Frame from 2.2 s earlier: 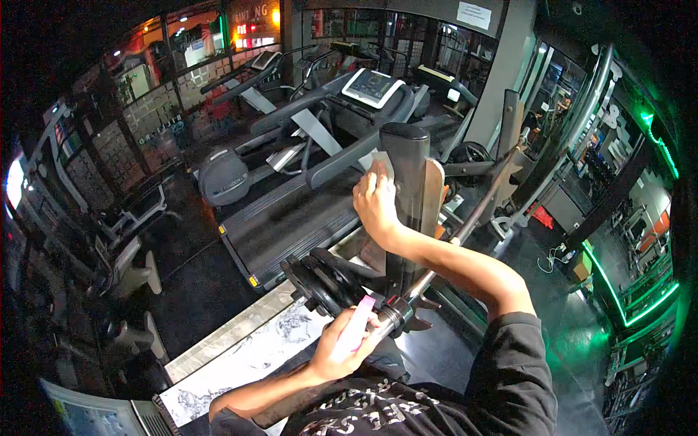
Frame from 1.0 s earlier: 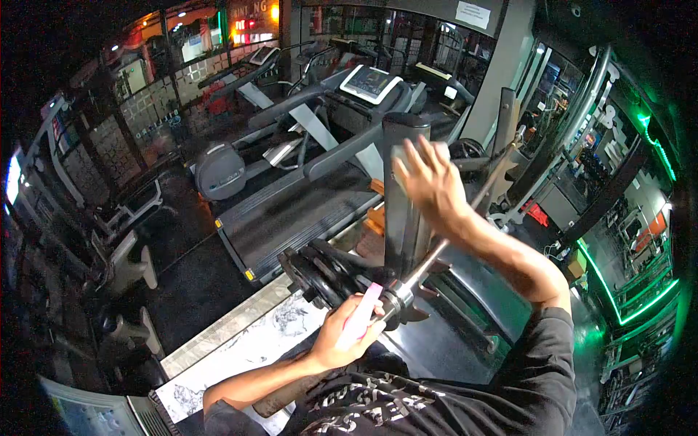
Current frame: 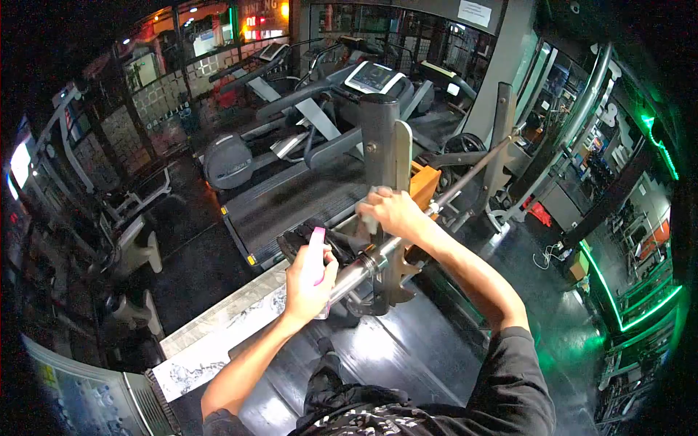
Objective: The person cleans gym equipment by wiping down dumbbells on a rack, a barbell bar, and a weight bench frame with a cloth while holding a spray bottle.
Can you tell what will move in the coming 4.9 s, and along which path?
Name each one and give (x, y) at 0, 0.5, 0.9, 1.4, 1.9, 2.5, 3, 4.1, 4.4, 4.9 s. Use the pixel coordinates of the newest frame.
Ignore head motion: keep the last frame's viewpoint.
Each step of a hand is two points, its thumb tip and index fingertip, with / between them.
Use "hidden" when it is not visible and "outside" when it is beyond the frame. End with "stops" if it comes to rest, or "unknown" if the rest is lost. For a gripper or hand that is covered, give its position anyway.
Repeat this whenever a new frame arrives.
pink and white spray bottle: (314, 259) (314, 269) (310, 270) (308, 268) (306, 270) (312, 266) (331, 247) (332, 248) (330, 243) (327, 242)
pale grey cleaning cloth: (372, 214) (364, 204) (363, 163) (336, 123) (352, 130) (339, 218) (388, 187) (396, 101) (368, 98) (352, 84)
left hand: (336, 262)/(329, 248) (336, 265)/(323, 250) (335, 265)/(321, 256) (331, 262)/(317, 247) (332, 262)/(320, 251) (335, 260)/(327, 250) (352, 241)/(346, 232) (353, 243)/(345, 233) (349, 236)/(340, 227) (336, 228)/(333, 225)
right hand: (378, 212)/(369, 206) (365, 225)/(362, 223) (359, 191)/(360, 185) (335, 138)/(333, 130) (357, 152)/(353, 142) (351, 216)/(336, 213) (386, 213)/(376, 190) (411, 114)/(396, 84) (381, 96)/(365, 84) (349, 66)/(346, 62)

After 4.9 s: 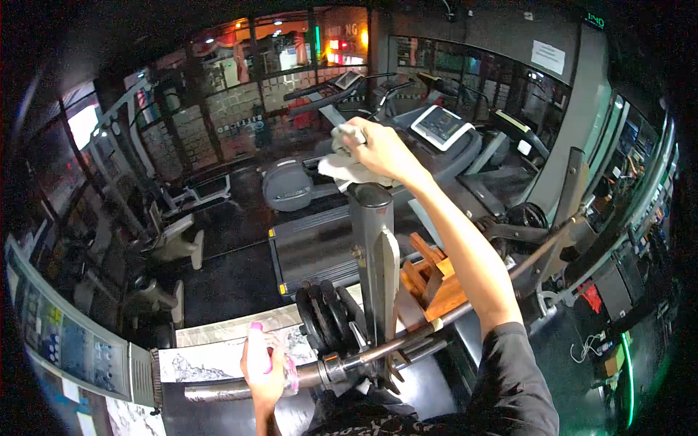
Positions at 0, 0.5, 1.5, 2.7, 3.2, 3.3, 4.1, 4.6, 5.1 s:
pink and white spray bottle: (261, 354) (301, 390) outside (456, 364) (463, 335) (465, 335) (457, 318) (463, 299) (490, 288)
pale grey cleaning cloth: (347, 161) (352, 194) (395, 342) (441, 310) (463, 276) (466, 279) (445, 272) (442, 274) (410, 237)
left hand: (278, 342)/(274, 339) (318, 374)/(310, 369) outside (465, 342)/(446, 348) (463, 320)/(458, 324) (463, 319)/(459, 324) (457, 303)/(450, 311) (463, 286)/(448, 290) (482, 275)/(480, 274)
right hand: (339, 138)/(345, 128) (369, 190)/(359, 178) (408, 346)/(392, 346) (440, 298)/(427, 295) (463, 259)/(448, 269) (465, 262)/(450, 269) (444, 258)/(431, 268) (448, 264)/(433, 270) (421, 249)/(404, 230)

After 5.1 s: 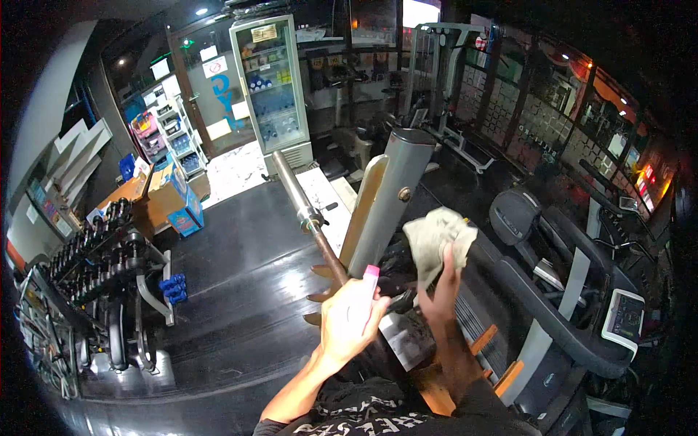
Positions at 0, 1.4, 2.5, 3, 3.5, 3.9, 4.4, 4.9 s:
pink and white spray bottle: (363, 300) (324, 330) (348, 319) (379, 318) (389, 311) (385, 315) (359, 307) (353, 320)
pale grey cleaning cloth: (437, 242) (353, 272) (433, 189) (422, 183) (381, 152) (429, 132) (406, 228) (425, 183)
left hand: (384, 296)/(375, 272) (342, 330)/(339, 319) (381, 322)/(366, 295) (403, 319)/(394, 292) (411, 318)/(399, 287) (403, 322)/(399, 290) (388, 315)/(375, 281) (381, 321)/(375, 300)
right hand: (428, 256)/(445, 236) (363, 276)/(354, 254) (427, 204)/(436, 170) (422, 193)/(425, 168) (402, 150)/(386, 133) (429, 133)/(432, 117) (400, 226)/(410, 212) (420, 180)/(430, 164)

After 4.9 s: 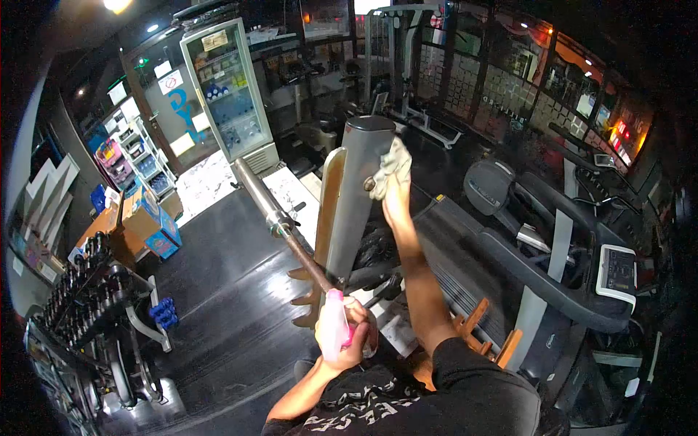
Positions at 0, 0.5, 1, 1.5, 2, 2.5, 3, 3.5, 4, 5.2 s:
pink and white spray bottle: (336, 323) (335, 326) (327, 330) (323, 332) (327, 328) (337, 322) stops
pale grey cleaning cloth: (390, 169) (392, 204) (351, 216) (378, 178) (378, 197) (368, 252) (350, 190) (373, 220) (338, 270) (374, 202)
left hand: (365, 319)/(355, 299) (360, 317)/(354, 309) (353, 323)/(338, 303) (352, 323)/(336, 305) (355, 320)/(334, 294) (367, 313)/(352, 295) stops
right hand: (385, 167)/(393, 149) (393, 207)/(399, 191) (353, 232)/(349, 205) (392, 186)/(394, 161) (378, 206)/(378, 182) (373, 251)/(376, 228) (352, 212)/(339, 188) (375, 227)/(384, 203) (344, 271)/(336, 255) (374, 211)/(382, 184)

